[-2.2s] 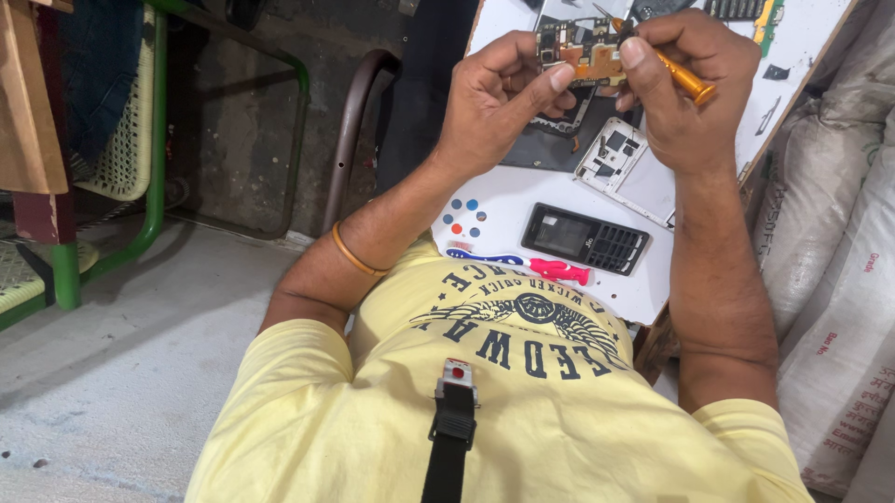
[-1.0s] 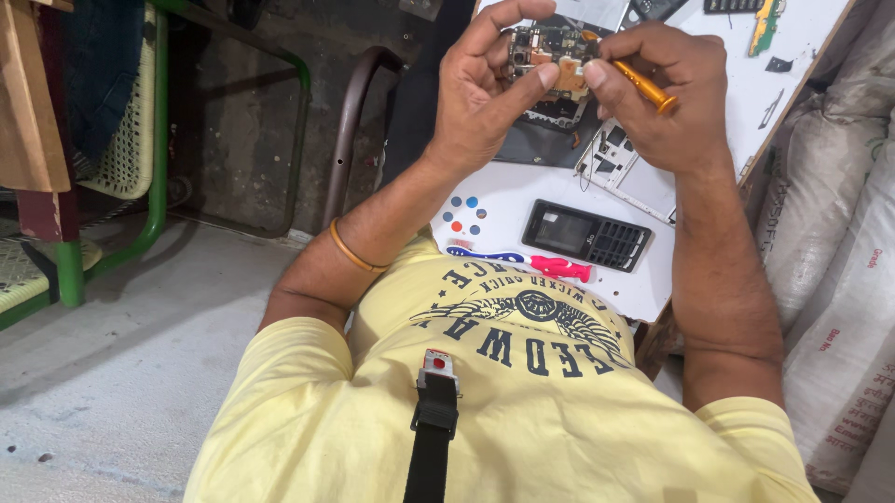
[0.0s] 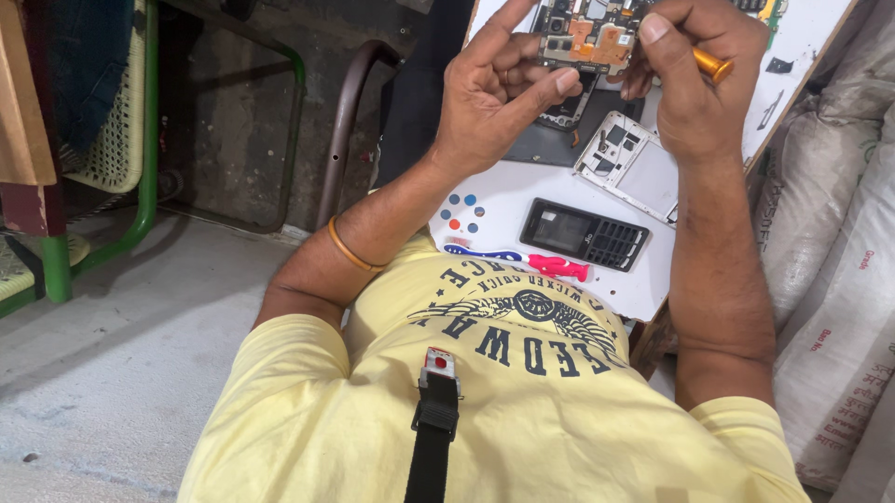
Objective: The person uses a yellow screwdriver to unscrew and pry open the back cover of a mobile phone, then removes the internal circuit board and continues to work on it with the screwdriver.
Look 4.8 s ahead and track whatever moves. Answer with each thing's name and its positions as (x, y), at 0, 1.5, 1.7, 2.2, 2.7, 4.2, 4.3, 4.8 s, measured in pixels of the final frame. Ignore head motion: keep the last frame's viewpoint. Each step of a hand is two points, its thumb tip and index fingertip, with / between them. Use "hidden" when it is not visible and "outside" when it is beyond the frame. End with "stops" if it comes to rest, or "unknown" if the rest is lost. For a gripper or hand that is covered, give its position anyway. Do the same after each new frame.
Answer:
phone circuit board with copper foil: (587, 35) (589, 31) (588, 32) (600, 43) (594, 38) (572, 27) (568, 28) (576, 29)
golden-yellow screwdriver: (681, 46) (713, 29) (711, 27) (721, 29) (708, 30) (695, 43) (690, 47) (710, 49)
left hand: (559, 82)/outside (559, 78)/outside (558, 82)/(535, 0) (571, 90)/(559, 12) (566, 85)/(543, 11) (553, 63)/outside (553, 60)/outside (558, 57)/outside
right hand: (658, 22)/(637, 53) (667, 19)/outside (661, 22)/outside (661, 26)/outside (660, 23)/outside (632, 45)/(655, 27) (632, 45)/(654, 32) (659, 53)/(694, 34)

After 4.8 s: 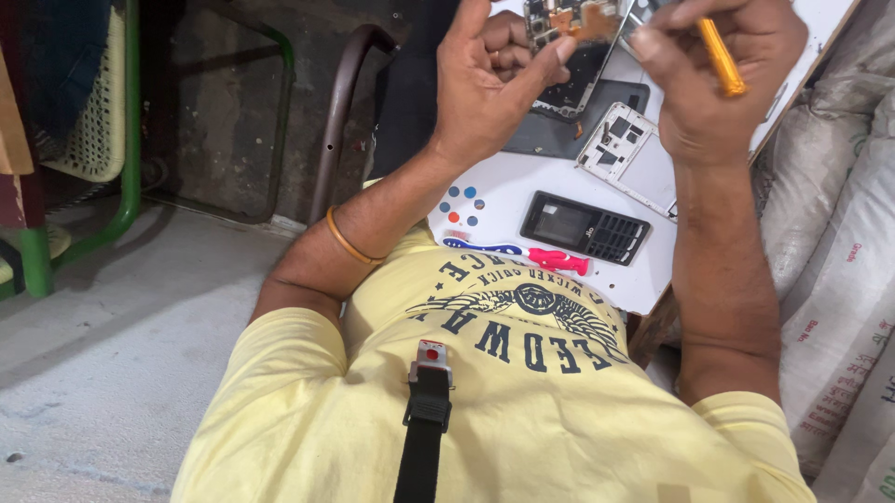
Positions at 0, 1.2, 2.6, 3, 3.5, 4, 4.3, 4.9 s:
phone circuit board with copper foil: (575, 18) (572, 21) (577, 31) (565, 24) (587, 46) (596, 47) (598, 48) (586, 41)
golden-yellow screwdriver: (712, 39) (747, 28) (686, 44) (754, 37) (702, 38) (716, 36) (722, 37) (735, 41)
left hand: (556, 48)/outside (538, 42)/(534, 14) (548, 58)/(545, 18) (528, 33)/(531, 22) (564, 72)/(564, 45) (573, 89)/(565, 11) (572, 90)/(568, 14) (562, 74)/(551, 45)
right hand: (659, 43)/(695, 23) (683, 7)/outside (634, 45)/(649, 20) (700, 2)/outside (647, 34)/(695, 11) (663, 24)/(721, 3) (672, 20)/(714, 16) (684, 22)/(726, 9)

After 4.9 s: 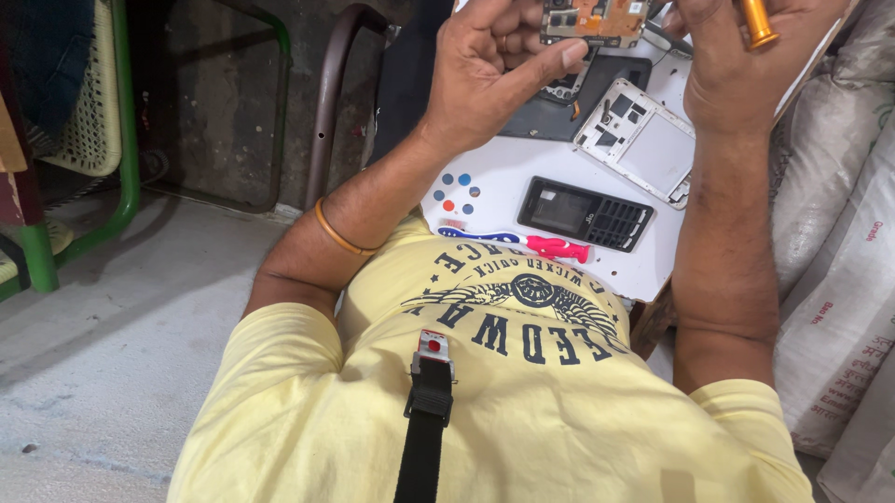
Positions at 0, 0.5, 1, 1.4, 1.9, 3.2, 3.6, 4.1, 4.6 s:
phone circuit board with copper foil: (593, 17) (582, 12) (579, 10) (553, 11) hidden (536, 19) (537, 17) (540, 19) (547, 19)
golden-yellow screwdriver: (754, 14) (752, 18) (773, 15) (780, 39) (684, 37) (667, 50) (658, 59) (625, 68) (619, 72)
left hand: (567, 53)/(555, 22) (558, 42)/(549, 12) (555, 37)/(548, 17) (553, 32)/(546, 14) (549, 24)/(555, 13) (552, 35)/(547, 26) (551, 34)/(542, 20) (552, 37)/(545, 21) (560, 40)/(548, 26)
right hand: outside outside outside outside (679, 34)/(644, 25) (660, 39)/(630, 28) (656, 42)/(631, 29) (624, 67)/(600, 56) (620, 67)/(594, 58)

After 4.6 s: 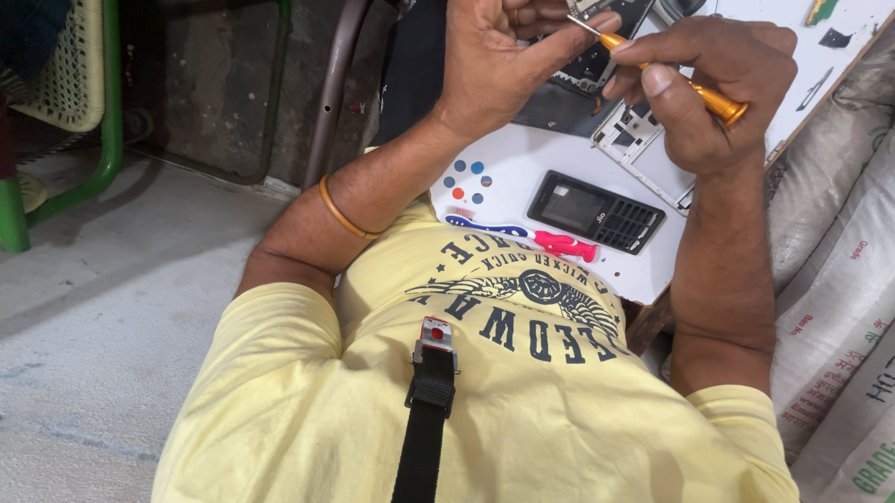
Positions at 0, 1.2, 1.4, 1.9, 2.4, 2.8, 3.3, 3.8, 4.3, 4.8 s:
phone circuit board with copper foil: (586, 6) (583, 3) (582, 1) (580, 0) (577, 2) (573, 1) outside outside (586, 3) (607, 10)
golden-yellow screwdriver: (657, 67) (755, 50) (739, 50) (741, 53) (711, 57) (725, 49) (707, 59) (714, 54) (653, 130) (727, 120)
left hand: (597, 30)/(586, 14) (590, 23)/(578, 6) (589, 21)/(577, 5) (590, 21)/(577, 6) (587, 19)/(574, 7) (584, 20)/(568, 8) (578, 13)/(566, 7) (578, 10)/(565, 8) (579, 7)/(573, 13) (572, 11)/(587, 3)
right hand: (660, 62)/(631, 50) (746, 38)/(711, 24) (740, 36)/(708, 23) (740, 43)/(705, 28) (723, 45)/(692, 28) (723, 46)/(692, 28) (697, 51)/(671, 30) (708, 43)/(677, 18) (644, 123)/(626, 111) (540, 401)/(514, 417)

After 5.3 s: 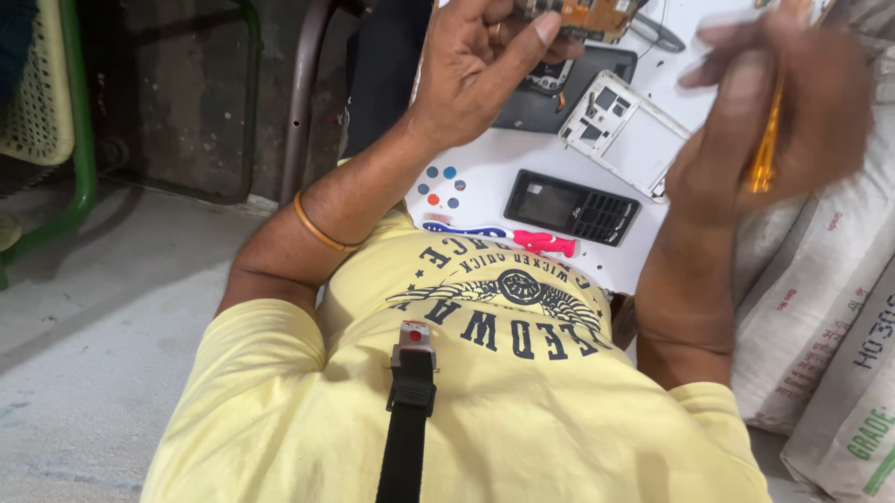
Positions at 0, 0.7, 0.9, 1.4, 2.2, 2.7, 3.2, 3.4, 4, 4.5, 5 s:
phone circuit board with copper foil: (587, 14) (577, 14) (568, 23) (564, 28) (567, 27) (564, 29) (555, 23) (564, 24) (565, 31) (560, 34) (559, 34)
golden-yellow screwdriver: (776, 91) (717, 41) (697, 42) (675, 38) (652, 49) (646, 53) (698, 39) (671, 45) (639, 59) (622, 64) (624, 66)
left hand: (543, 26)/outside (534, 8)/outside (526, 6)/(556, 3) (517, 6)/(550, 15) (512, 7)/(545, 12) (512, 10)/(542, 15) (508, 2)/(541, 13) (518, 5)/(552, 15) (517, 7)/(546, 19) (521, 15)/(539, 17) (520, 13)/(540, 14)
right hand: (743, 59)/(723, 51) (710, 32)/outside (685, 30)/outside (658, 20)/outside (641, 27)/(617, 1) (635, 36)/(612, 8) (687, 18)/outside (655, 35)/outside (619, 39)/(606, 4) (609, 41)/(597, 11) (609, 44)/(603, 17)

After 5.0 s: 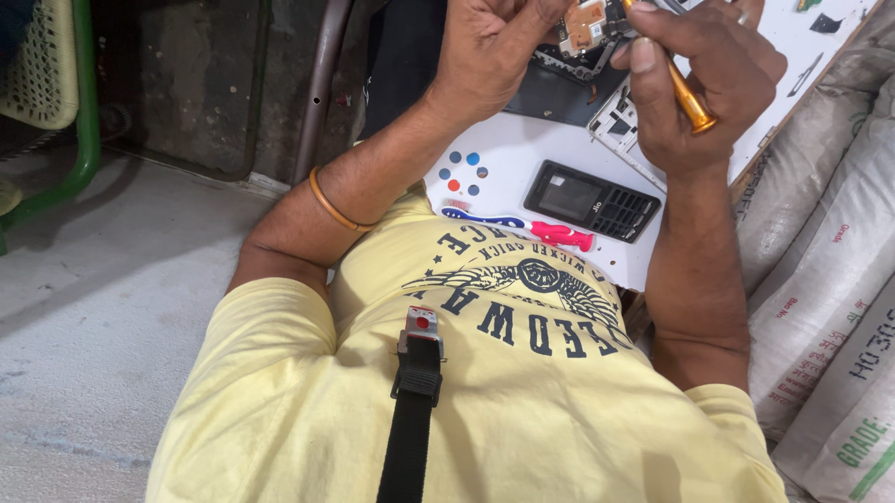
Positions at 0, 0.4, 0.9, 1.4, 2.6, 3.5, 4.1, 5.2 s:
phone circuit board with copper foil: (593, 24) (593, 21) (589, 20) (588, 18) (594, 19) (582, 22) (615, 18) (613, 24)
golden-yellow screwdriver: (663, 60) (673, 59) (661, 59) (728, 52) (690, 52) (706, 49) (687, 38) (693, 39)
left hand: outside/(575, 2) outside/(573, 2) outside/(571, 3) outside outside (548, 0)/(569, 4) (564, 8)/(579, 8) (575, 4)/(587, 11)
right hand: (649, 36)/(645, 7) (650, 34)/(642, 4) (647, 33)/(641, 1) (705, 17)/outside (672, 25)/outside (680, 8)/(672, 2) (644, 36)/outside (661, 14)/outside

